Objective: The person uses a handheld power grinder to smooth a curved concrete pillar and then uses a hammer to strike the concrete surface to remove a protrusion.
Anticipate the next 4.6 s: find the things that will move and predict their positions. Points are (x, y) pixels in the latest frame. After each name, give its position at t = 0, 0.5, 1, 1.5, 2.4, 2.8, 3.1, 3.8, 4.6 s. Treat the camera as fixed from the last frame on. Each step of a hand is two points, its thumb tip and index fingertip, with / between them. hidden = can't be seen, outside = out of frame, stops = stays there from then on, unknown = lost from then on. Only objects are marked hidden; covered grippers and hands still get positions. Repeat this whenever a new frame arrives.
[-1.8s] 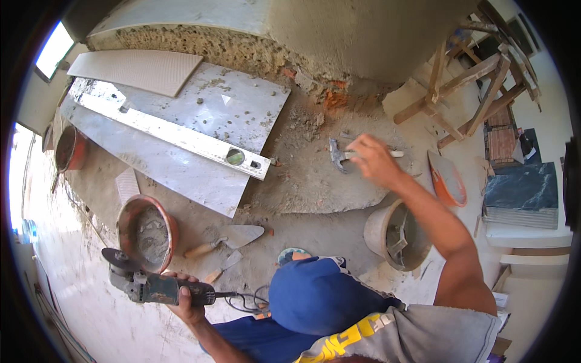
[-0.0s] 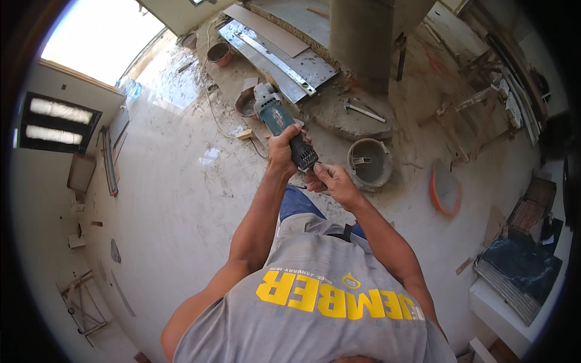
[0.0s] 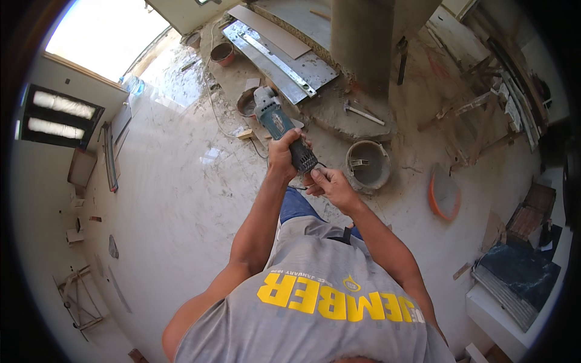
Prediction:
teal corded angle grinder: (279, 124) (285, 175) (296, 170) (309, 171) (311, 172) (296, 133) (296, 111) (292, 129) (326, 132)
left hand: (297, 132)/(298, 134) (305, 177)/(305, 172) (315, 169)/(314, 171) (335, 181)/(316, 184) (332, 179)/(317, 185) (316, 136)/(310, 137) (312, 110)/(315, 108) (304, 127)/(313, 126) (332, 127)/(338, 122)
right hand: (313, 172)/(307, 181) (331, 206)/(328, 209) (314, 173)/(318, 167) (307, 167)/(311, 177) (309, 164)/(319, 178) (315, 146)/(324, 146) (321, 129)/(313, 120) (318, 146)/(318, 131) (353, 134)/(346, 121)

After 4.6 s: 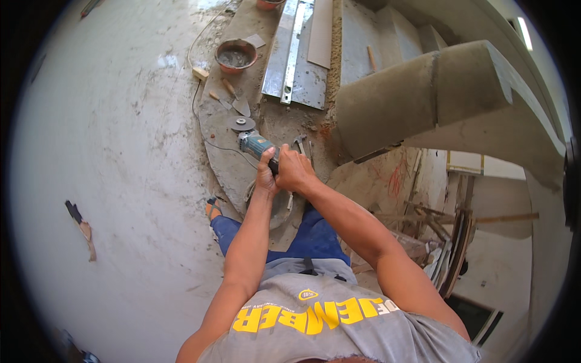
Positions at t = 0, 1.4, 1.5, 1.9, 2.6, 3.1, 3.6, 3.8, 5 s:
teal corded angle grinder: (259, 147) (324, 133) stops
right hand: (281, 175)/(288, 157) (327, 152)/(335, 140) (328, 152)/(336, 139) (329, 152)/(336, 141) stops

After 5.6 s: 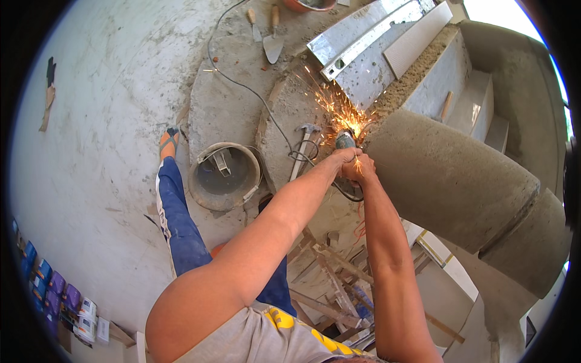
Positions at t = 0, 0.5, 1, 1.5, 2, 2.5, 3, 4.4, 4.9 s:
teal corded angle grinder: (346, 142) (346, 144) (346, 144) (332, 121) (216, 62) hidden hidden hidden outside
right hand: (342, 168)/(354, 164) (342, 169)/(355, 165) (344, 169)/(356, 164) (326, 162)/(344, 157) (186, 185)/(196, 144) (24, 196)/(42, 123) unknown

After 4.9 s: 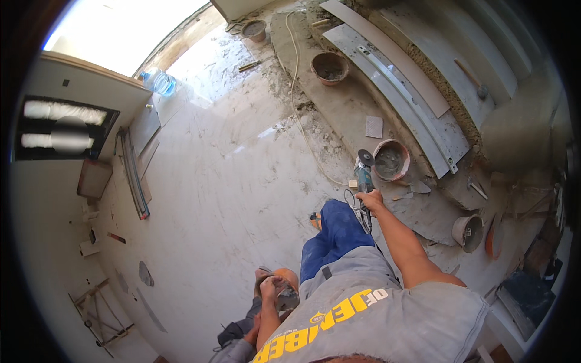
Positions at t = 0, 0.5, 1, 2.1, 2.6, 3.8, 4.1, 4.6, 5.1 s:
teal corded angle grinder: (364, 178) (345, 122) (349, 106) (339, 100) hidden hidden hidden hidden hidden
left hand: (272, 277)/(278, 277) (244, 274)/(246, 278) (221, 266)/(221, 269) (209, 212)/(212, 215) (165, 97)/(167, 97) (136, 55)/(138, 54) (136, 53)/(137, 53) (138, 65)/(138, 66) (114, 80)/(115, 80)
right hand: (357, 195)/(364, 197) (339, 145)/(351, 147) (345, 125)/(355, 126) (287, 128)/(295, 125) (255, 82)/(260, 82) (190, 20)/(192, 19) (187, 23)/(189, 22) (129, 32)/(131, 32) (130, 42)/(131, 41)

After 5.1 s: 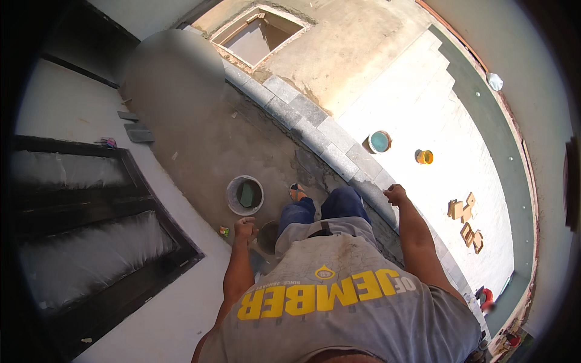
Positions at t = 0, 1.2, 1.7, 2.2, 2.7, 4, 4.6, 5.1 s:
left hand: (250, 229)/(251, 222) (284, 46)/(284, 48) outside outside outside outside stops
right hand: (380, 189)/(384, 189) outside (368, 23)/(370, 27) outside outside outside outside outside

